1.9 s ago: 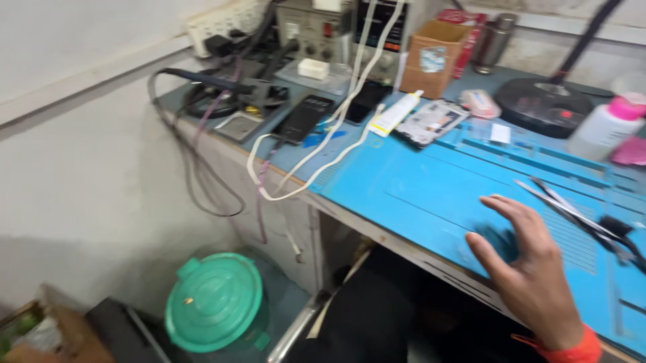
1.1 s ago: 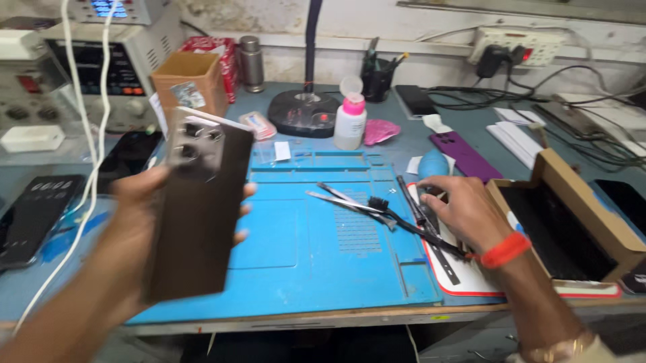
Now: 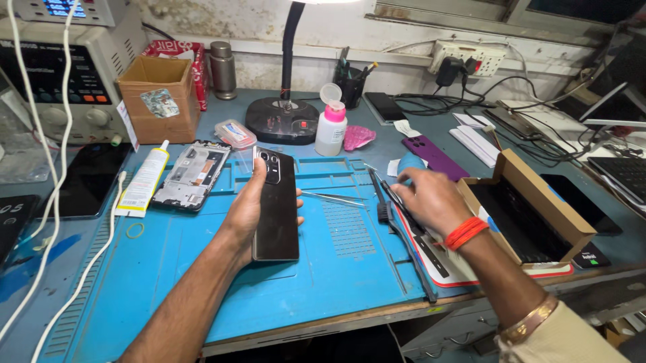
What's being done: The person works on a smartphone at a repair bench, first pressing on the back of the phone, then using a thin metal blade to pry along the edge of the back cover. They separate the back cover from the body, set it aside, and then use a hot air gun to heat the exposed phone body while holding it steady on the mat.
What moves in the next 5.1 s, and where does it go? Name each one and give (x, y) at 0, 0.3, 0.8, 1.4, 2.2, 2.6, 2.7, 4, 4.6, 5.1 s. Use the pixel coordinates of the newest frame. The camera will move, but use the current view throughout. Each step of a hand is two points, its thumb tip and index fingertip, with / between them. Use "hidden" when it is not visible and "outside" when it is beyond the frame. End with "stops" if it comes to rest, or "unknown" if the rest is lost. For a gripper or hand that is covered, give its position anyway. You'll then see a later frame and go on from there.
bronze smartphone: (276, 205) (272, 205) (276, 205) (277, 205) (278, 199) (282, 203) (286, 213) (296, 236) (300, 239) (300, 239)
thin metal pry blade: hidden hidden hidden (410, 193) (390, 181) (357, 194) (361, 188) (329, 207) (314, 214) (262, 192)
silver tweezers: (333, 199) (319, 200) (367, 210) stops
blue rubber air blower: (411, 165) (411, 165) (411, 165) (422, 159) (425, 161) stops
left hand: (254, 161)/(290, 178) (251, 160)/(291, 178) (252, 157)/(294, 176) (254, 158)/(292, 175) (242, 155)/(296, 169) (248, 159)/(302, 175) (255, 164)/(299, 178) (318, 243)/(297, 213) (312, 231)/(307, 240) (297, 229)/(291, 224)
right hand: (390, 188)/(399, 183) (339, 209)/(345, 200) (400, 198)/(407, 196) (406, 203)/(410, 191) (391, 171)/(395, 155) (350, 210)/(355, 207) (353, 208)/(359, 196) (322, 246)/(316, 226) (332, 244)/(338, 220) (366, 297)/(357, 272)

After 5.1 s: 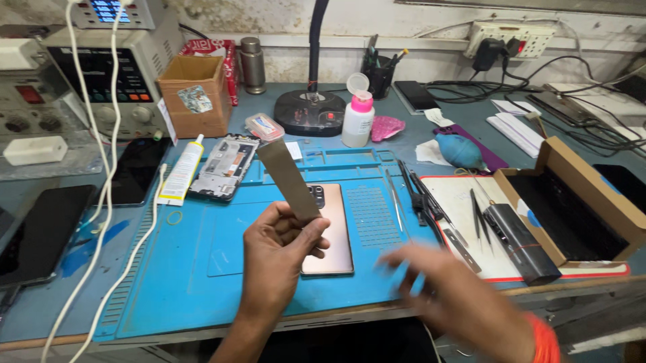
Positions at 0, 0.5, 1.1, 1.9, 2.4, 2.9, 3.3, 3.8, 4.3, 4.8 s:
bronze smartphone: (328, 230) (328, 230) (328, 230) (328, 230) (328, 230) (328, 230) (328, 230) (338, 224) (316, 203) (308, 212)
thin metal pry blade: (290, 182) (293, 202) (272, 194) (320, 184) (307, 183) (349, 192) (398, 202) (410, 197) (398, 203) (391, 210)
left hand: (324, 218)/(317, 213) (326, 237)/(316, 226) (304, 222)/(312, 213) (317, 221)/(330, 217) (312, 219)/(327, 208) (334, 230)/(334, 218) (351, 230)/(331, 210) (353, 239)/(315, 184) (321, 201)/(319, 187) (307, 209)/(306, 189)
right hand: (394, 288)/(385, 263) (441, 231)/(438, 206) (395, 202)/(397, 182) (323, 230)/(320, 231) (342, 230)/(344, 231) (543, 234)/(532, 196) (371, 214)/(363, 215) (376, 209)/(371, 208) (364, 218)/(360, 214) (360, 231)/(355, 229)

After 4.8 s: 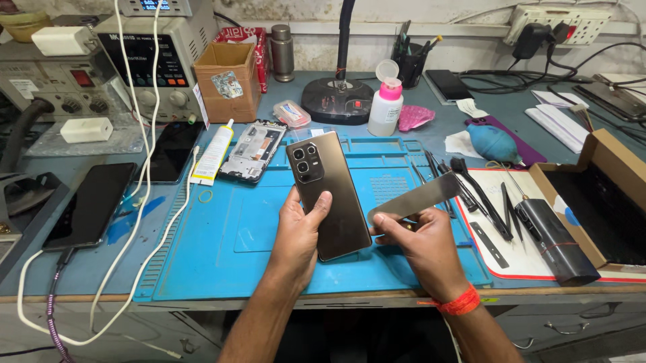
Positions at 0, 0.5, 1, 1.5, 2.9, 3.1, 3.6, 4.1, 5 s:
bronze smartphone: (329, 197) (327, 196) (325, 197) (323, 197) (318, 189) (320, 197) (313, 196) stops
thin metal pry blade: (414, 201) (412, 203) (403, 207) (398, 212) (418, 205) (418, 206) (429, 220) (428, 223) (409, 238)
left hand: (329, 195)/(329, 175) (327, 193)/(326, 177) (326, 194)/(325, 181) (325, 194)/(322, 176) (286, 184)/(333, 169) (278, 189)/(333, 174) (265, 197)/(334, 176) (265, 198)/(332, 175) (277, 206)/(330, 183)
right hand: (380, 219)/(376, 217) (378, 222)/(374, 223) (369, 225)/(372, 223) (368, 226)/(370, 221) (380, 220)/(374, 221) (383, 222)/(376, 220) (385, 232)/(378, 227) (383, 231)/(377, 223) (369, 235)/(367, 226)

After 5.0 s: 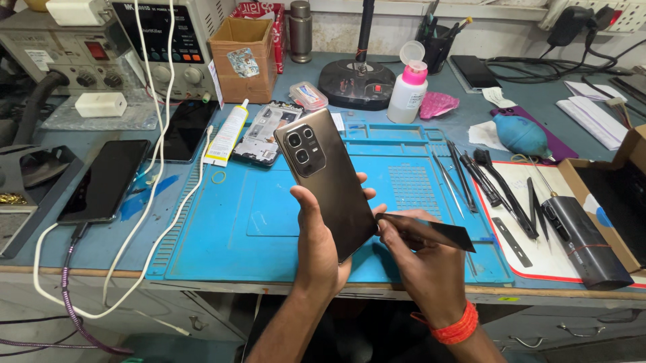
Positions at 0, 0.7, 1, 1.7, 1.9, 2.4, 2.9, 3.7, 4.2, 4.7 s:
thin metal pry blade: (426, 231) (427, 211) (432, 208) (421, 227) (427, 215) (430, 208) (430, 207) (431, 208) stops
left hand: (291, 190)/(346, 169) (286, 188)/(345, 172) (278, 185)/(345, 168) (284, 188)/(344, 173) (281, 187)/(343, 171) (273, 185)/(342, 166) (271, 188)/(338, 165) (272, 195)/(332, 161) (273, 184)/(338, 155) (279, 182)/(346, 161)
right hand: (383, 226)/(382, 216) (384, 223)/(377, 217) (388, 221)/(382, 217) (379, 226)/(376, 218) (382, 223)/(374, 218) (388, 220)/(378, 213) (390, 219)/(381, 217) (392, 217)/(381, 218) (404, 210)/(394, 212) (400, 214)/(393, 212)

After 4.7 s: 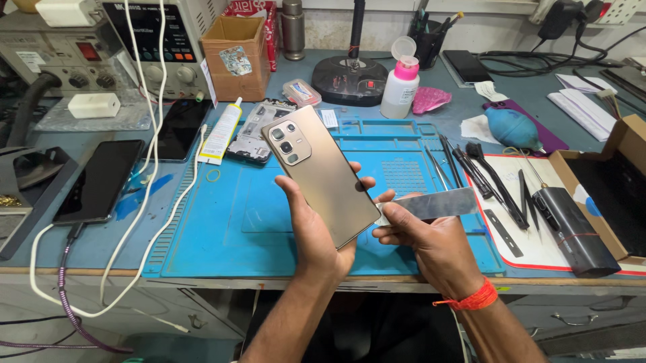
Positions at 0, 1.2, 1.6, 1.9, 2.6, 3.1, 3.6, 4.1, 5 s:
bronze smartphone: (321, 176) (317, 171) (361, 172) (365, 191) (357, 193) (366, 148) (366, 165) (363, 168) (357, 175)
thin metal pry blade: (425, 207) (421, 212) (476, 158) (444, 146) (446, 175) (476, 133) (464, 144) (462, 155) (444, 183)
left hand: (274, 179)/(339, 156) (280, 194)/(326, 148) (322, 158)/(250, 140) (393, 227)/(406, 148) (388, 223)/(414, 181) (395, 169)/(388, 116) (396, 169)/(385, 106) (383, 174)/(382, 115) (388, 179)/(376, 122)
right hand: (394, 208)/(387, 206) (386, 211)/(377, 221) (426, 176)/(416, 166) (411, 179)/(411, 185) (420, 190)/(423, 204) (416, 142)/(416, 134) (405, 130)/(399, 132) (402, 135)/(398, 134) (391, 149)/(393, 147)

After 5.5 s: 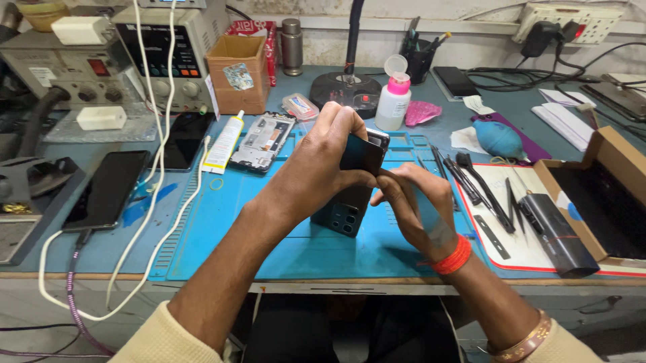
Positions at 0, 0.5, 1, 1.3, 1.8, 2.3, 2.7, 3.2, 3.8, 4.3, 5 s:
bronze smartphone: (353, 182) (357, 176) (343, 175) (339, 174) (344, 176) (342, 173) (345, 173) (349, 168) (336, 163) (327, 179) (331, 176)
thin metal pry blade: (424, 208) (470, 153) (413, 172) (395, 174) (392, 186) stops
left hand: (371, 182)/(358, 131) (346, 164)/(341, 136) (329, 161)/(345, 126) (329, 158)/(351, 120) (356, 170)/(343, 124) (364, 163)/(344, 125) (362, 160)/(344, 128) (344, 164)/(337, 131) (344, 199)/(307, 115) (341, 199)/(297, 134) (347, 201)/(292, 134)
right hand: (381, 177)/(378, 177) (442, 121)/(420, 128) (404, 154)/(422, 180) (394, 136)/(393, 142) (366, 145)/(355, 142) (364, 141)/(359, 148) (372, 140)/(369, 150) (383, 130)/(382, 142) (365, 134)/(360, 140) (350, 212)/(345, 207) (357, 205)/(353, 204)

